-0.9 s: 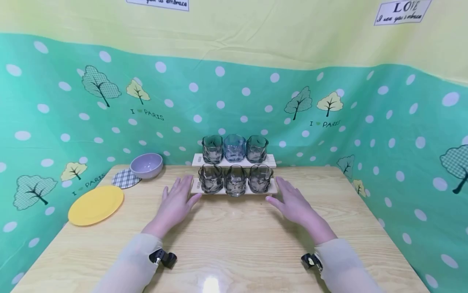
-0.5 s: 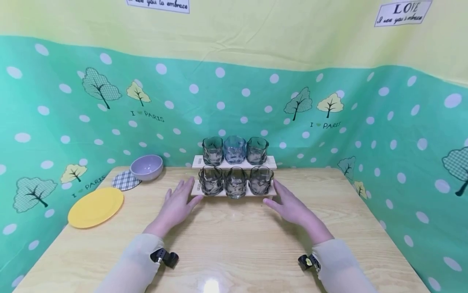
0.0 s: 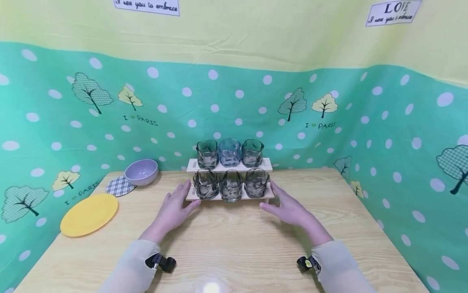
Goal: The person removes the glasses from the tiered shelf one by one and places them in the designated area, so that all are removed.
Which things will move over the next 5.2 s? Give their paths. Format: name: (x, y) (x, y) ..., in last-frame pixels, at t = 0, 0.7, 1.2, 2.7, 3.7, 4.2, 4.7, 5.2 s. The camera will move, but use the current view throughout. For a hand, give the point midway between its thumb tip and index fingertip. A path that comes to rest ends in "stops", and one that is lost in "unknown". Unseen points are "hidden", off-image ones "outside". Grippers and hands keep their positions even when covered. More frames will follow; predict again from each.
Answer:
smoky gray drinking glass: (256, 183) (256, 183) (256, 183) (253, 189) (265, 187) (280, 181) (286, 177) (290, 176)
right hand: (265, 193) (263, 199) (259, 186) (251, 185) (262, 184) (277, 176) (285, 173) (290, 171)

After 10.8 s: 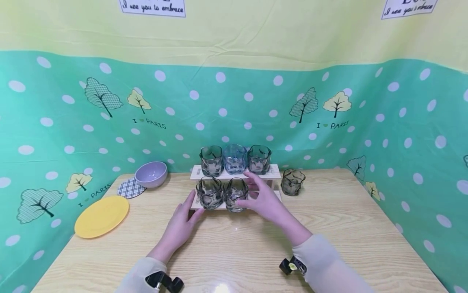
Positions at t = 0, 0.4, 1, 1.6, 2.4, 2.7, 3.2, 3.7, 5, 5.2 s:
smoky gray drinking glass: (236, 195) (236, 195) (237, 194) (237, 194) (239, 193) (243, 191) (258, 190) (280, 189) (322, 188) (323, 187)
right hand: (237, 187) (234, 191) (232, 191) (231, 192) (233, 191) (239, 188) (253, 187) (278, 187) (321, 184) (323, 184)

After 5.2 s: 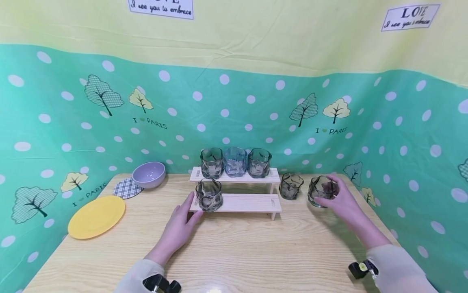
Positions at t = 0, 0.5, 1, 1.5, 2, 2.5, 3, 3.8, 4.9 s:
right hand: (321, 188) (320, 188) (315, 187) (314, 186) (313, 186) (317, 181) (309, 176) (275, 182) (229, 189)

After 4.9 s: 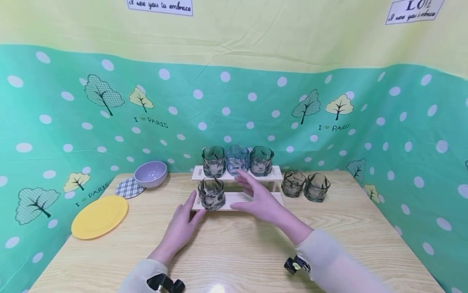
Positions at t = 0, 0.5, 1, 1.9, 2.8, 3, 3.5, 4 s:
smoky gray drinking glass: (211, 194) (211, 194) (211, 194) (212, 194) (213, 194) (213, 194) (218, 196) (235, 190)
right hand: (232, 188) (220, 188) (212, 191) (207, 191) (207, 191) (208, 192) (213, 193) (229, 187)

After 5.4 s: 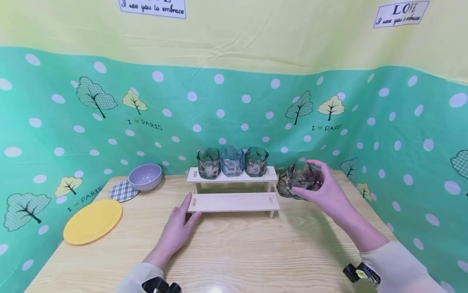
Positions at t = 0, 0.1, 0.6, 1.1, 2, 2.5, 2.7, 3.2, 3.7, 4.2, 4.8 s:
smoky gray drinking glass: (303, 180) (309, 179) (328, 175) (342, 175) (343, 182) (339, 188) (337, 189) (336, 188) stops
right hand: (298, 173) (304, 172) (327, 168) (342, 168) (345, 175) (340, 182) (339, 183) (336, 184) (335, 185) (335, 185) (337, 173)

